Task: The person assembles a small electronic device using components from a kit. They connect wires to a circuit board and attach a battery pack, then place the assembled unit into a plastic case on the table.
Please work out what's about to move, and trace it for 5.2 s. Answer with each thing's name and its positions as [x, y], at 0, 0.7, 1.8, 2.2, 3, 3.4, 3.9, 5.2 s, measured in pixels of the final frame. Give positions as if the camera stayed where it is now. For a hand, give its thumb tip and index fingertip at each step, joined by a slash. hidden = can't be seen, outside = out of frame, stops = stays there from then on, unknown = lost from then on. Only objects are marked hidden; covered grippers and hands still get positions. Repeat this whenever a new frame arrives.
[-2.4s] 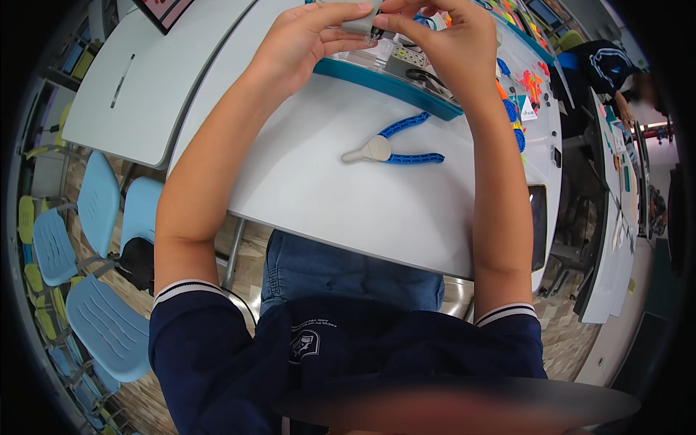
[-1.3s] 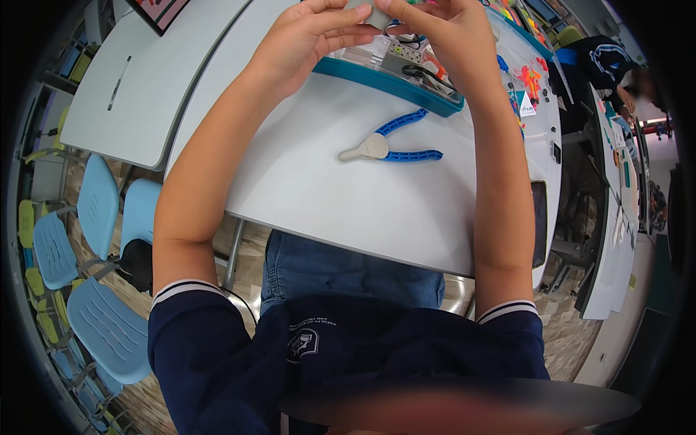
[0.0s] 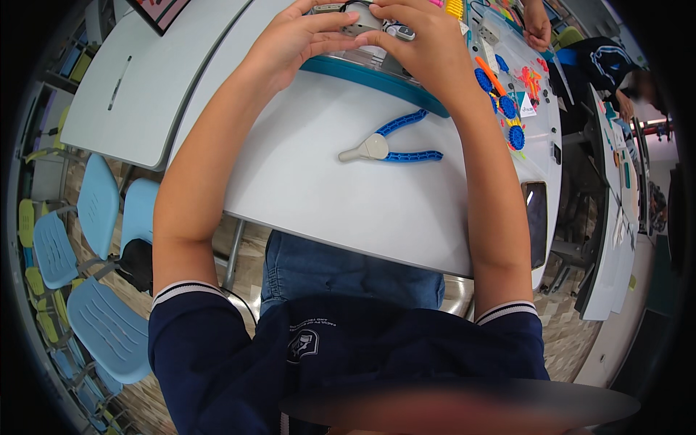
grey motor module with black cable: [364, 22] [364, 38] [354, 41] [360, 45] [359, 50] stops
left hand: [349, 16]/[345, 2] [326, 4]/[320, 5] [340, 48]/[360, 20] [345, 53]/[363, 24] [338, 43]/[361, 25] [351, 54]/[360, 31] [352, 52]/[358, 30] [340, 51]/[361, 27]
right hand: [372, 31]/[379, 11] [361, 48]/[370, 30] [352, 49]/[366, 30] [363, 59]/[370, 37] [377, 44]/[374, 41] [377, 45]/[375, 41] [368, 36]/[373, 31] [371, 37]/[363, 27]

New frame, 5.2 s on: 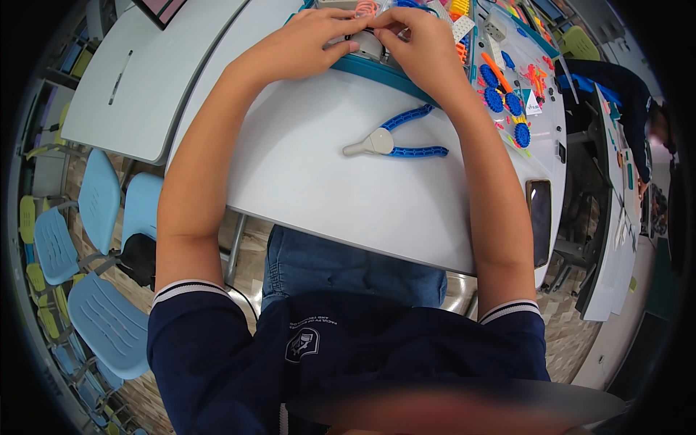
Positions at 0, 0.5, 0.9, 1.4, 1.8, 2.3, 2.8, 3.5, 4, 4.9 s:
grey motor module with black cable: [367, 45] [362, 42] [361, 42] [363, 40] [374, 28] [387, 48] [400, 41] [374, 20] [382, 27] [366, 41]
left hand: [344, 45]/[366, 21] [328, 28]/[336, 16] [338, 36]/[340, 27] [335, 31]/[339, 25] outside/[355, 6] [356, 14]/[376, 21] [366, 18]/[390, 11] [348, 1]/[363, 2] [354, 31]/outside [339, 49]/[365, 9]
right hand: [376, 30]/[368, 21] [376, 37]/[371, 24] [375, 38]/[372, 26] [379, 27]/[376, 21] [394, 12]/[387, 3] [388, 15]/[373, 8] [397, 15]/[381, 8] [384, 15]/[376, 1] [389, 11]/outside [370, 31]/[363, 22]

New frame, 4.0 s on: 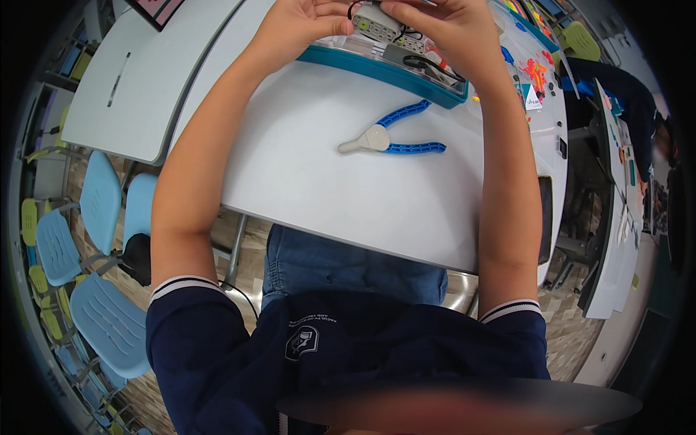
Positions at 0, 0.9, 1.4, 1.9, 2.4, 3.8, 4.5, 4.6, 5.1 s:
grey motor module with black cable: [375, 23] [361, 37] [363, 46] stops
grey motor module with black cable: [403, 49] [403, 49] [403, 49] [403, 49] [403, 49] [403, 49] [403, 45] [403, 40] [403, 17]
left hand: [349, 28]/outside [335, 46]/[360, 6] [342, 47]/[351, 24] [348, 38]/[351, 28] [343, 37]/[351, 21] [338, 42]/[340, 33] [351, 30]/[359, 20] [357, 32]/[363, 19] outside
right hand: [383, 6]/outside [365, 27]/[358, 18] [355, 34]/[348, 26] [386, 30]/[380, 19] [378, 33]/[367, 24] [376, 23]/[379, 16] [405, 37]/[408, 22] [407, 30]/[412, 14] outside

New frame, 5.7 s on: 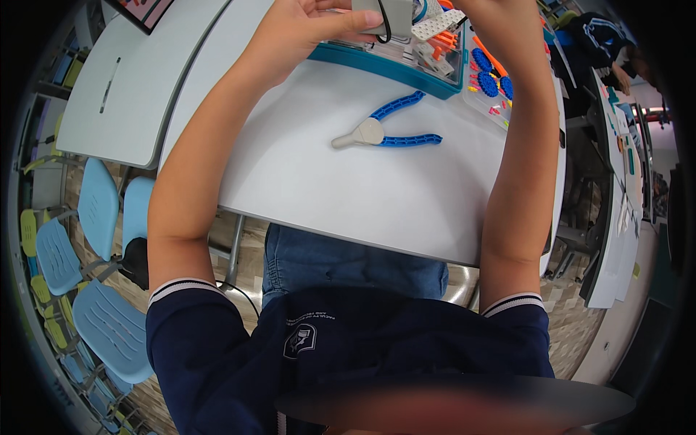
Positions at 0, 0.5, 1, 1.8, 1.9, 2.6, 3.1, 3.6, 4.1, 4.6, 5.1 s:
grey motor module with black cable: [384, 16] [366, 7] [367, 6] [366, 15] [368, 18] outside outside outside outside [358, 4] [359, 8]
left hand: [366, 19]/outside outside outside [336, 8]/outside [337, 12]/outside outside outside outside [323, 3]/outside [327, 9]/outside [334, 13]/outside
right hand: outside outside outside [430, 17]/[444, 32] [430, 12]/[443, 24] [388, 4]/[382, 7] [334, 10]/[326, 15] [326, 15]/[338, 22] [337, 12]/outside [346, 9]/outside [350, 0]/outside

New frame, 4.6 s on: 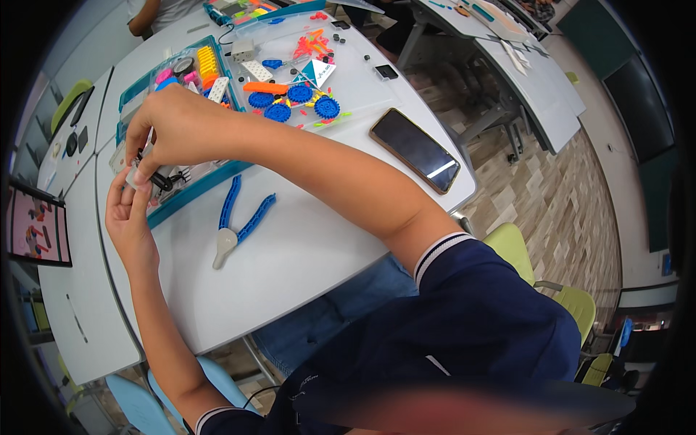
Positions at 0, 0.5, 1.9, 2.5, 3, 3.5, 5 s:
grey motor module with black cable: [146, 172] [148, 174] [149, 179] [141, 171] [144, 166] [146, 166] [164, 156]
left hand: [143, 181]/[133, 164] [148, 179]/[136, 161] [136, 184]/[132, 164] [116, 185]/[131, 169] [113, 186]/[137, 164] [119, 187]/[139, 162] [156, 176]/[150, 149]
right hand: [143, 183]/[137, 163] [140, 175]/[139, 157] [135, 169]/[142, 152] [151, 205]/[128, 158] [167, 197]/[135, 152] [163, 197]/[134, 151] [182, 159]/[145, 146]

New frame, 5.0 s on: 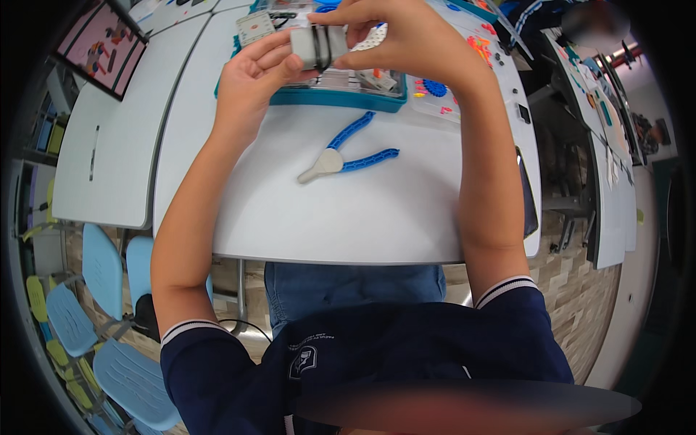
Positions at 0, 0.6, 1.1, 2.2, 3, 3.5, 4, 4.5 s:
grey motor module with black cable: [319, 46] [344, 43] [348, 52] [334, 64] [339, 72] stops
left hand: [301, 57]/[296, 32] [292, 45]/[292, 30] [302, 58]/[298, 46] [311, 73]/[313, 58] [313, 74]/[318, 61] [313, 74]/[322, 61] [333, 93]/[323, 56] [338, 98]/[333, 49]
right hand: [342, 61]/[309, 23] [368, 53]/[344, 27] [375, 60]/[351, 33] [322, 69]/[349, 54] [346, 68]/[342, 56] [336, 80]/[342, 59] [348, 74]/[350, 65] [362, 65]/[362, 61]

